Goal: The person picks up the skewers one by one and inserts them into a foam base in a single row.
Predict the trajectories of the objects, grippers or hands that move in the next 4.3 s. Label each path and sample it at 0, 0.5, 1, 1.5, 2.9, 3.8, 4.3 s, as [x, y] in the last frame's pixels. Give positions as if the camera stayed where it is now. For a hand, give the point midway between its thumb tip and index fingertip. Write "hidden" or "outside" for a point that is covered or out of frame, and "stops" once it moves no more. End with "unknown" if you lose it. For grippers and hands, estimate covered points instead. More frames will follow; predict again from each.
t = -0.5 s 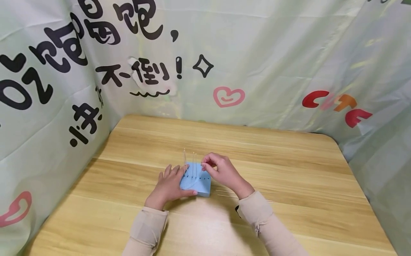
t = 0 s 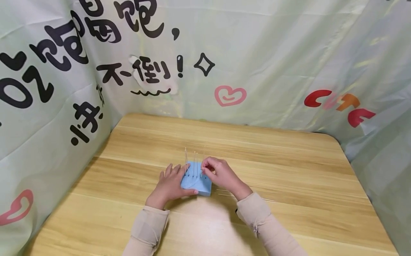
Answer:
thin wooden skewer: [230, 191] [230, 191] [230, 191] [230, 191] [243, 194] [251, 181] [251, 164]
right hand: [205, 171] [204, 173] [212, 172] [230, 175] [250, 196] [253, 182] [251, 169]

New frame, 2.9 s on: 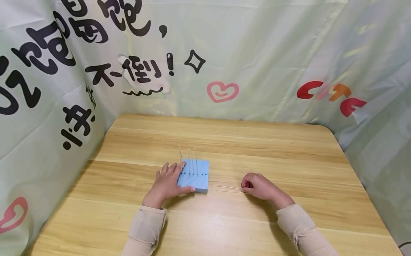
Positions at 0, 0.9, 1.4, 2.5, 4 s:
thin wooden skewer: [236, 188] [242, 174] [241, 157] [209, 157] [201, 161]
right hand: [247, 190] [249, 176] [246, 164] [212, 161] [205, 170]

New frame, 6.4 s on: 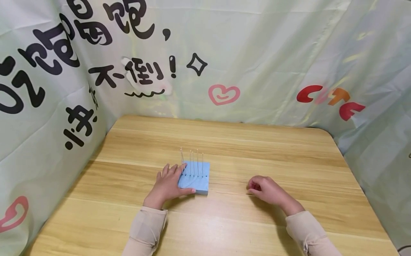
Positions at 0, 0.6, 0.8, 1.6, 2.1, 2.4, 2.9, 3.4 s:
thin wooden skewer: [242, 194] [242, 195] [243, 194] [241, 159] [229, 156] [217, 158] [211, 160] [207, 163]
right hand: [252, 191] [251, 197] [252, 195] [252, 171] [231, 165] [220, 164] [215, 164] [211, 171]

